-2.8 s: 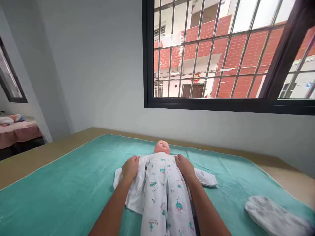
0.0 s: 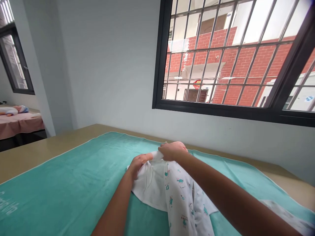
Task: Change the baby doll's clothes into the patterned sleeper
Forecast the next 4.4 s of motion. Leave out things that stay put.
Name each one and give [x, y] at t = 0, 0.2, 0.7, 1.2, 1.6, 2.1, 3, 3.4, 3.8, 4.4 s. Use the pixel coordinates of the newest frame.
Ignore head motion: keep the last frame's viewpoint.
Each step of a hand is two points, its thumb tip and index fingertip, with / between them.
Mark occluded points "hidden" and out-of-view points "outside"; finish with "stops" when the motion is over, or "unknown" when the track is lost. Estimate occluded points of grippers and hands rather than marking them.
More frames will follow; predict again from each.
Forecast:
baby doll: [177, 172] [173, 171] [176, 169] [175, 167] [174, 168] [165, 167] [168, 169] stops
white baby shirt with teal print: [153, 186] [150, 188] [150, 188] [204, 193] [206, 190] [202, 190] [210, 198] [218, 197] stops
white baby pants with teal print: [186, 203] [186, 203] [186, 203] [186, 203] [186, 203] [186, 203] [186, 203] [186, 203] [174, 203] [174, 210]
left hand: [147, 157]/[149, 155] [141, 155]/[144, 154] [154, 158]/[157, 156] [195, 173]/[192, 171] [195, 174]/[192, 169] [183, 163]/[183, 158] [193, 172]/[193, 169] [166, 163]/[165, 163] [162, 167]/[160, 163] [165, 172]/[161, 171]
right hand: [166, 159]/[163, 157] [158, 164]/[155, 161] [195, 167]/[193, 163] [225, 182]/[224, 185] [226, 183]/[224, 185] [230, 182]/[227, 185] [228, 182]/[225, 183] [200, 176]/[197, 173] [189, 190]/[188, 170] [187, 192]/[186, 175]

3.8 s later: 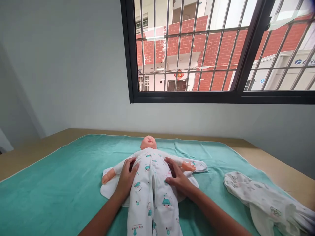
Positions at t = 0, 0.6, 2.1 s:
white baby pants with teal print: [153, 195] [152, 202] [153, 195]
left hand: [137, 163]/[137, 158] [141, 167]/[138, 166] [139, 166]/[139, 171]
right hand: [165, 179]/[165, 159] [162, 182]/[163, 165] [165, 171]/[170, 179]

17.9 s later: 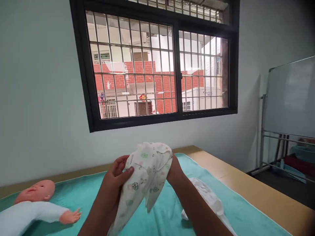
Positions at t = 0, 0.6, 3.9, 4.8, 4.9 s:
white patterned sleeper top: [145, 176] [129, 205] [136, 231] [128, 235] [128, 233]
left hand: [136, 163]/[133, 156] [123, 166]/[120, 159] [88, 228]/[90, 235] [92, 215]/[87, 226] [86, 211]/[79, 223]
right hand: [159, 148]/[157, 151] [130, 191]/[123, 174] [149, 182]/[150, 183] [149, 172]/[152, 176] unknown

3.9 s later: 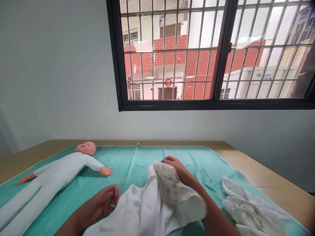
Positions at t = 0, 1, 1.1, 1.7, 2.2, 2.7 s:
white patterned sleeper top: [153, 203] [146, 203] [146, 202] [152, 189] [152, 188] [152, 184]
left hand: [116, 187]/[117, 192] [119, 179]/[115, 185] [115, 175]/[110, 181] [125, 157]/[123, 156] [127, 171]/[127, 166] [134, 152]/[134, 149]
right hand: [170, 168]/[169, 168] [169, 158]/[172, 163] unknown

